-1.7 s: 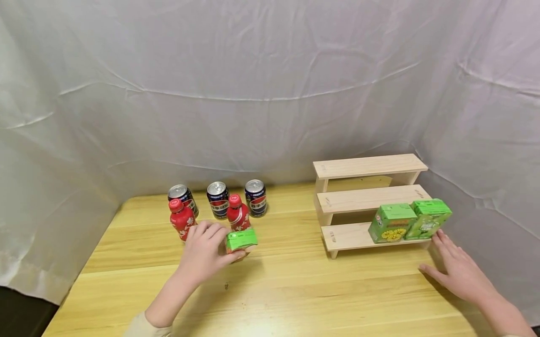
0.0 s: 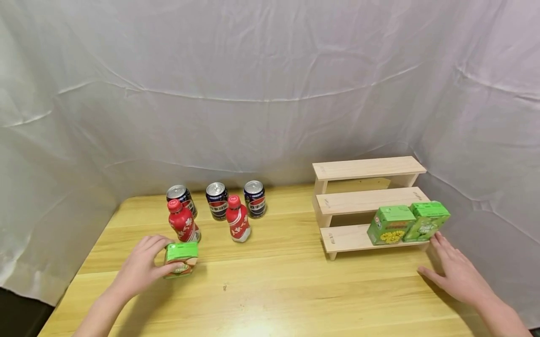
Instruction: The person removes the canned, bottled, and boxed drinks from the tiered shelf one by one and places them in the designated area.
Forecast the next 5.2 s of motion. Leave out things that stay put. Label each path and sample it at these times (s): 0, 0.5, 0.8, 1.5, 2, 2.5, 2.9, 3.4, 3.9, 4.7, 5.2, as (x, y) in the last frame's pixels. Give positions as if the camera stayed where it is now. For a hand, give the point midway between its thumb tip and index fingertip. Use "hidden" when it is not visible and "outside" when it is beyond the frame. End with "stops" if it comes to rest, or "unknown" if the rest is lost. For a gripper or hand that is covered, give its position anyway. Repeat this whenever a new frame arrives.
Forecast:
green juice carton with red apple picture: (181, 259) (172, 259) stops
left hand: (180, 256) (167, 254) (164, 252) (166, 250) (163, 247) (168, 247) (193, 248) (228, 251) (258, 252) (302, 242) (323, 233)

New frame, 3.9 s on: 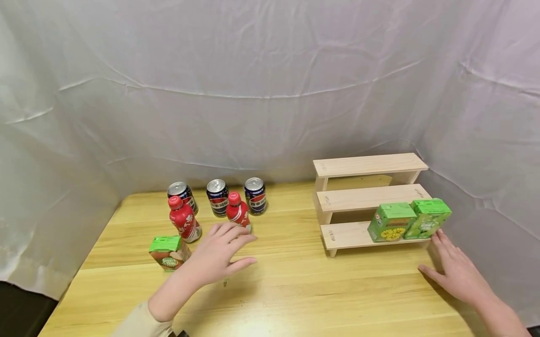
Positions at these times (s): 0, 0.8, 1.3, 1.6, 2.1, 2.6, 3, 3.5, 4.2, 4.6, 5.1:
left hand: (258, 249) (301, 239) (323, 231) (333, 226) (353, 221) (373, 216) (384, 218) (394, 216) (397, 219) (395, 219) (384, 220)

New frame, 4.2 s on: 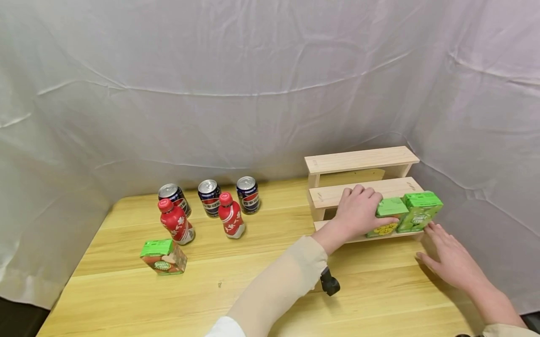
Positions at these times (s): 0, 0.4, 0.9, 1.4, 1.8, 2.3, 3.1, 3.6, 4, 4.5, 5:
green drink carton with yellow flowers: (389, 217) (387, 218) (376, 218) (356, 220) (337, 223) (307, 229) (276, 241) (254, 248) (237, 252) (217, 254) (208, 253)
left hand: (390, 213) (387, 214) (376, 215) (357, 216) (339, 219) (310, 225) (278, 238) (257, 246) (241, 247) (221, 252) (212, 249)

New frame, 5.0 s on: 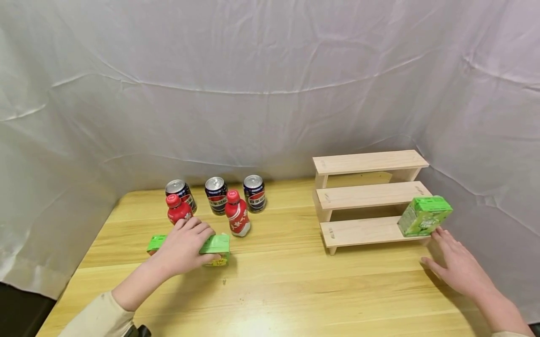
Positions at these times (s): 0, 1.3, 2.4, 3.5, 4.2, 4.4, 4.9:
left hand: (218, 247) (218, 241) (263, 225) (349, 201) (397, 201) (406, 204) (424, 209)

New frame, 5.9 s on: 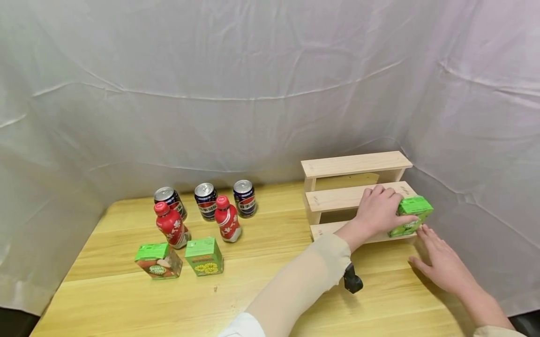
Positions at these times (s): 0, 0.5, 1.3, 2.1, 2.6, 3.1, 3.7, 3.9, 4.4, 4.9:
green juice carton with green grape picture: (411, 216) (402, 219) (374, 221) (328, 233) (296, 235) (275, 240) (262, 248) (262, 249) (260, 249) (252, 250)
left hand: (411, 211) (403, 213) (373, 215) (328, 228) (297, 229) (275, 236) (262, 243) (262, 244) (260, 243) (250, 244)

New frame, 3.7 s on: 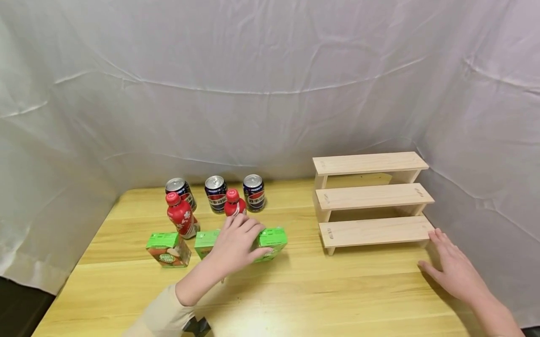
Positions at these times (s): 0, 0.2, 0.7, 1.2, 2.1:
green juice carton with green grape picture: (271, 243) (270, 245) (268, 245) (261, 245) (258, 245)
left hand: (270, 238) (270, 239) (268, 238) (258, 239) (256, 236)

